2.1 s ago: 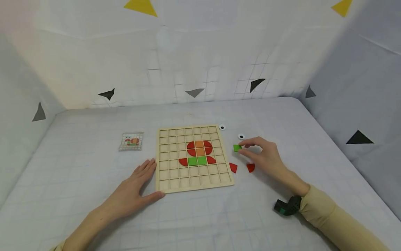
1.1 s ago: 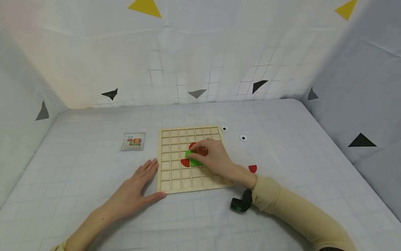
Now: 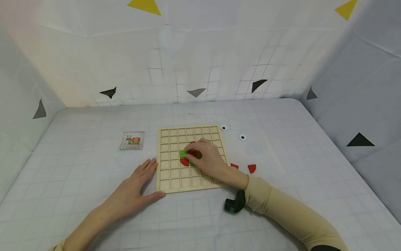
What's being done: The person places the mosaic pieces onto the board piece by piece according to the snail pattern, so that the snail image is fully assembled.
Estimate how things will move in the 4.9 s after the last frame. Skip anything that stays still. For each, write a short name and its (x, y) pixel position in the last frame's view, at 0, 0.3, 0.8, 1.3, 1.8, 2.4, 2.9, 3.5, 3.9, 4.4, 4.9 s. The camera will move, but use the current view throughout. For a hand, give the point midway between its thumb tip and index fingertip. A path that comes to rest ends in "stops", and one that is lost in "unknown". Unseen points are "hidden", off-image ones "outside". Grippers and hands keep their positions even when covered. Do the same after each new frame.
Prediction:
red quarter-circle tile: (252, 168) (252, 168) (252, 168) (252, 168) (252, 168) (252, 162) (257, 152) stops
right hand: (188, 154) (188, 154) (189, 154) (208, 148) (244, 155) (253, 162) (259, 154) (260, 151) stops

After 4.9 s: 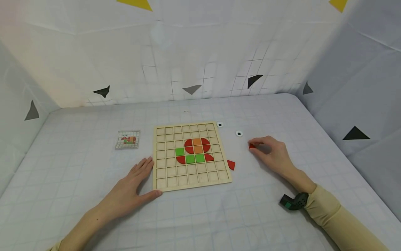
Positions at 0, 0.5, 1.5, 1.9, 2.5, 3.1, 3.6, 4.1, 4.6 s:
red quarter-circle tile: (252, 146) (250, 144) (186, 141) (179, 142) stops
right hand: (255, 147) (252, 145) (188, 141) (180, 142) (180, 143) (181, 141) (214, 139) (235, 152) (235, 157)

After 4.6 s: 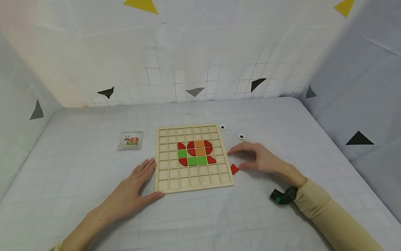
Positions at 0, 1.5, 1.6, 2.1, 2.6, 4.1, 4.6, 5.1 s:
red quarter-circle tile: (234, 169) (231, 161) (231, 161) (229, 154) (196, 145) (173, 146) stops
right hand: (237, 160) (238, 160) (237, 160) (235, 153) (200, 145) (178, 146) (179, 144) (204, 134)

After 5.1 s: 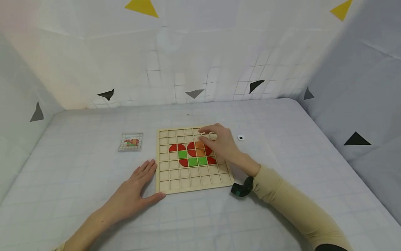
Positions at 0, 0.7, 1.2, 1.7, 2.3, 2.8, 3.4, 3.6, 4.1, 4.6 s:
round white eye tile: (241, 137) (241, 137) (240, 138) (240, 138) (240, 138) (237, 134) (194, 130) (184, 128) (180, 135) (180, 138)
right hand: (204, 135) (246, 137) (245, 137) (245, 138) (245, 138) (240, 135) (198, 130) (188, 129) (183, 136) (184, 138)

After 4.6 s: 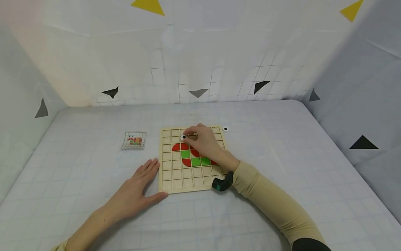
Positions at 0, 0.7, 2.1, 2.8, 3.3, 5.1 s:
round white eye tile: (226, 129) hidden (226, 131) (226, 132) (226, 132) (175, 139)
right hand: (187, 138) (205, 127) (232, 131) (231, 133) (231, 133) (179, 138)

